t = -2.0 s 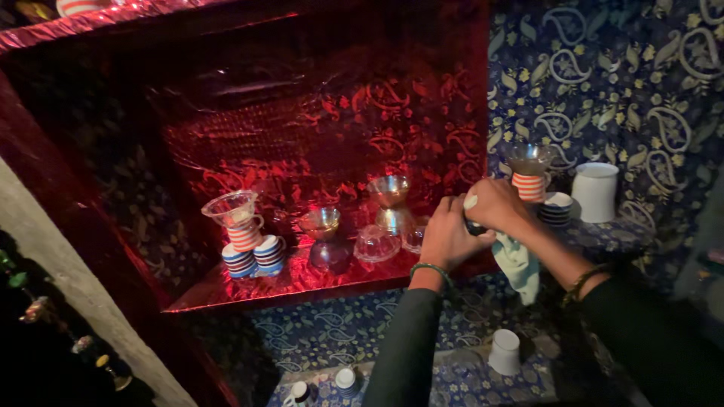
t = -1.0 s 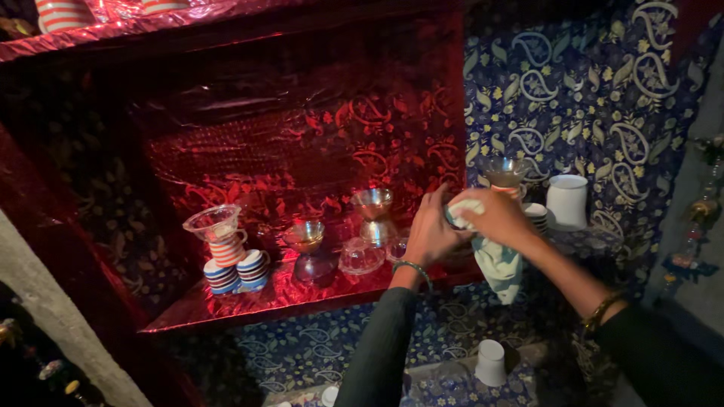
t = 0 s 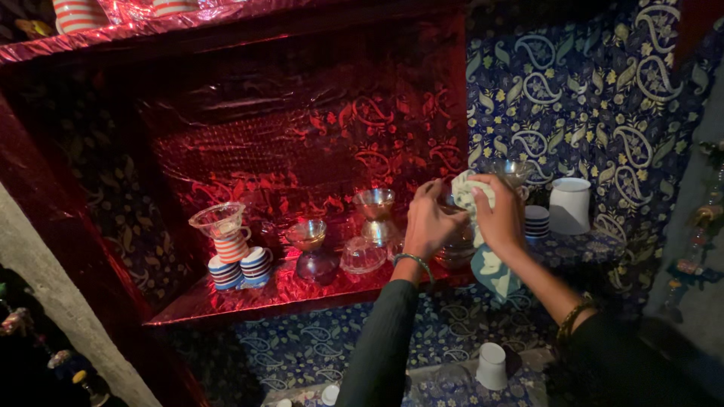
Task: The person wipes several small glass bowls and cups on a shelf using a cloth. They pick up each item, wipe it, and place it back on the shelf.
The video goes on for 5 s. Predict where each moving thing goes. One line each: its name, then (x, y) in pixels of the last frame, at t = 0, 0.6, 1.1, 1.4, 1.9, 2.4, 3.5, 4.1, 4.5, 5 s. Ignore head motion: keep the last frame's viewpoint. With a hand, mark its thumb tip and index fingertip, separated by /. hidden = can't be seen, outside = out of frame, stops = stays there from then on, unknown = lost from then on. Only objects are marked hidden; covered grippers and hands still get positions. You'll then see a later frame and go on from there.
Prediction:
pale green cloth: (484, 240) (465, 188) (472, 267) (472, 248) (481, 250) (482, 249) (523, 279) (554, 293) stops
small smoky glass bowl: (455, 203) (458, 194) (453, 192) (454, 189) (458, 192) (455, 195) (504, 224) (529, 242) stops
left hand: (467, 214)/(435, 181) (450, 173)/(460, 181) (441, 175)/(452, 192) (443, 174)/(454, 187) (450, 179)/(461, 193) (442, 183)/(456, 184) (491, 220)/(491, 210) (526, 250)/(525, 220) (514, 252)/(514, 223) (516, 252)/(514, 224)
right hand: (475, 189)/(474, 181) (466, 187)/(474, 162) (459, 183)/(466, 160) (470, 187)/(463, 184) (475, 181)/(471, 180) (474, 180)/(469, 171) (519, 226)/(520, 222) (540, 244)/(544, 236) (542, 231)/(556, 231) (540, 236)/(558, 225)

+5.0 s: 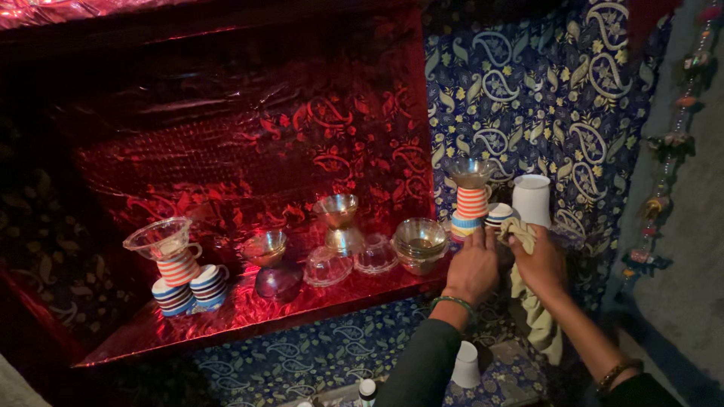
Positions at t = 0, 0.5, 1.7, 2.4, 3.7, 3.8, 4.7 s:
pale green cloth: (532, 296) (530, 292) (455, 220) (448, 216) (444, 214) (445, 212) (432, 213)
small smoky glass bowl: (420, 240) (420, 240) (420, 240) (420, 235) (435, 224) (431, 219) (421, 227)
left hand: (489, 256)/(486, 227) (501, 257)/(486, 224) (455, 239)/(438, 235) (438, 237)/(438, 235) (419, 204)/(425, 202) (418, 205)/(425, 203) (411, 206)/(421, 201)
right hand: (511, 238)/(528, 225) (517, 235)/(532, 224) (457, 234)/(462, 202) (447, 213)/(456, 193) (445, 211)/(446, 186) (450, 202)/(451, 183) (438, 227)/(437, 196)

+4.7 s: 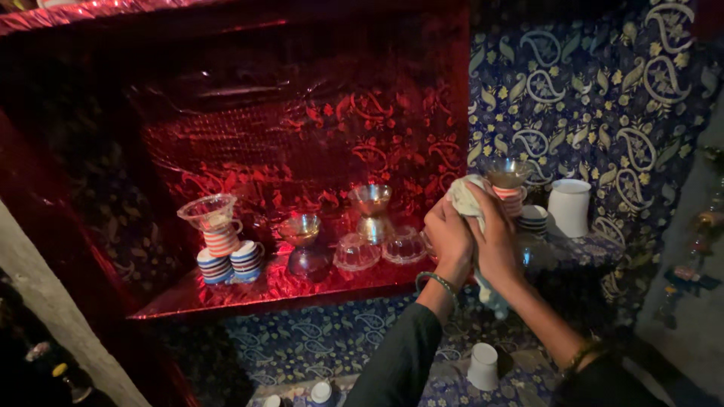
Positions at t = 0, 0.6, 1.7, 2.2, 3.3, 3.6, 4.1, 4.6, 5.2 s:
pale green cloth: (466, 203) (462, 198) (464, 199) (481, 248) (466, 206) (495, 261) (503, 262) (496, 255) (494, 232)
small smoky glass bowl: (455, 213) (453, 206) (456, 202) (458, 195) (456, 210) (459, 210) (463, 205) (460, 201) (470, 188)
left hand: (446, 195)/(456, 192) (440, 191)/(449, 191) (439, 190)/(452, 194) (441, 189)/(456, 197) (435, 200)/(455, 199) (439, 198)/(459, 202) (458, 197)/(466, 193) (445, 191)/(459, 187) (453, 177)/(439, 185)
right hand: (471, 217)/(472, 187) (466, 215)/(466, 185) (466, 210)/(470, 181) (476, 195)/(478, 176) (472, 216)/(470, 184) (476, 193)/(475, 177) (471, 191)/(463, 172) (476, 179)/(471, 181) (500, 176)/(496, 179)

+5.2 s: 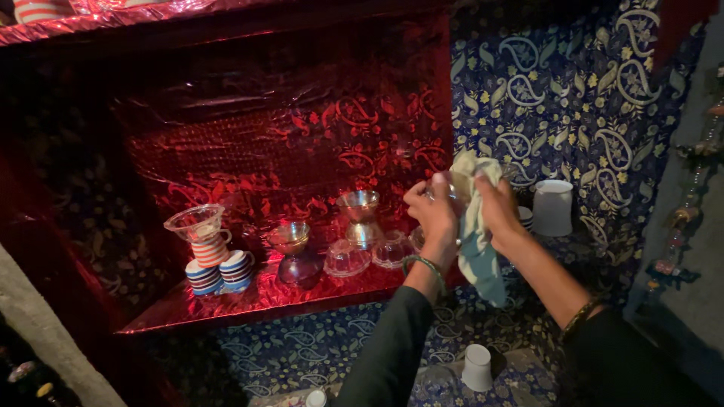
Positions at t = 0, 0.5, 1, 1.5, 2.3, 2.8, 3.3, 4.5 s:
pale green cloth: (477, 232) (496, 259) (496, 260) (486, 260) (507, 264) (494, 262) (476, 248) (473, 252)
small smoky glass bowl: (454, 190) (455, 200) (458, 204) (462, 203) (462, 206) (462, 205) (462, 199) (460, 182)
left hand: (437, 179)/(424, 188) (437, 172)/(448, 196) (440, 174)/(456, 205) (446, 176)/(455, 203) (444, 176)/(443, 199) (443, 176)/(451, 201) (446, 173)/(460, 190) (483, 189)/(454, 164)
right hand: (481, 177)/(478, 181) (466, 203)/(467, 194) (465, 190)/(460, 177) (469, 195)/(468, 181) (469, 202)/(469, 194) (466, 199)/(466, 182) (467, 192)/(464, 177) (481, 189)/(474, 197)

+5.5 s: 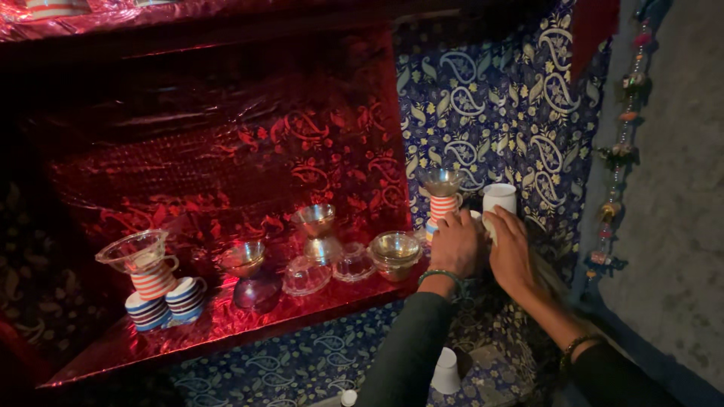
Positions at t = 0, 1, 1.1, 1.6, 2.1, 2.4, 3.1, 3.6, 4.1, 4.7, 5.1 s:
pale green cloth: (490, 230) (489, 234) (489, 234) (486, 230) (484, 230) (478, 226) (424, 224) (407, 230) (406, 225) (407, 218) (404, 216)
small smoky glass bowl: (477, 234) (478, 242) (479, 242) (478, 238) (476, 237) hidden hidden hidden hidden (459, 248) (459, 248)
small smoky glass bowl: (395, 249) (395, 249) (395, 249) (395, 249) (395, 249) (395, 249) (395, 249) (394, 257) (393, 266) (391, 257) (383, 251)
left hand: (486, 236)/(464, 217) (491, 249)/(469, 225) (492, 248)/(470, 224) (491, 244)/(467, 223) (488, 246)/(462, 223) (482, 240)/(461, 212) (420, 236)/(412, 214) (410, 254)/(405, 250) (405, 247)/(403, 247) (404, 229)/(399, 235) (396, 220)/(394, 225)
right hand: (497, 239)/(489, 212) (497, 245)/(488, 218) (497, 246)/(487, 218) (495, 244)/(486, 217) (494, 242)/(486, 216) (486, 238)/(480, 210) (435, 234)/(423, 205) (420, 241)/(407, 212) (415, 239)/(407, 208) (412, 226)/(408, 199) (406, 227)/(403, 195)

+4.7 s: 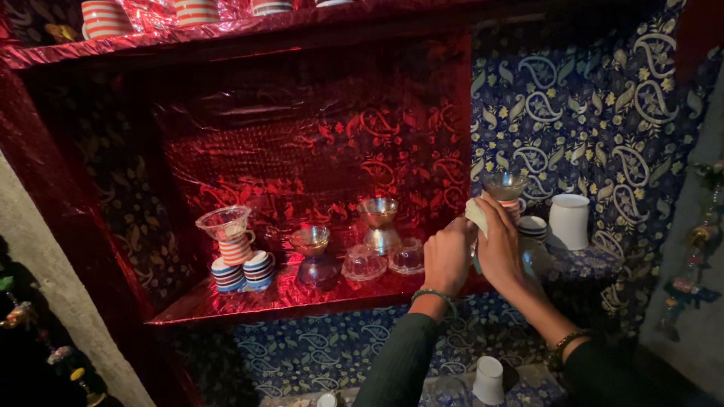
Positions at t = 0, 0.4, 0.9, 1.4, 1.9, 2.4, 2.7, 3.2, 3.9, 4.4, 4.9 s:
pale green cloth: (476, 216) (474, 214) (469, 213) (474, 224) (468, 230) (473, 242) (470, 242) (477, 244) (462, 208) (488, 264) (494, 268)
small smoky glass bowl: (468, 234) (463, 229) (459, 222) (459, 215) (452, 212) (449, 207) (445, 209) (453, 208) (454, 212) (465, 207) (461, 212)
left hand: (473, 226)/(466, 232) (465, 217)/(462, 221) (457, 207)/(460, 210) (444, 204)/(453, 204) (442, 204)/(446, 201) (440, 201)/(449, 200) (433, 202)/(443, 203) (440, 200)/(447, 199) (449, 209)/(454, 207) (452, 196)/(458, 204) (447, 203)/(452, 204)
right hand: (481, 224)/(479, 198) (475, 224)/(475, 193) (474, 230)/(468, 197) (475, 225)/(472, 192) (466, 223)/(464, 186) (472, 217)/(470, 187) (474, 237)/(468, 208) (477, 236)/(470, 203) (470, 216)/(446, 193) (476, 203)/(467, 184) (468, 203)/(462, 188)

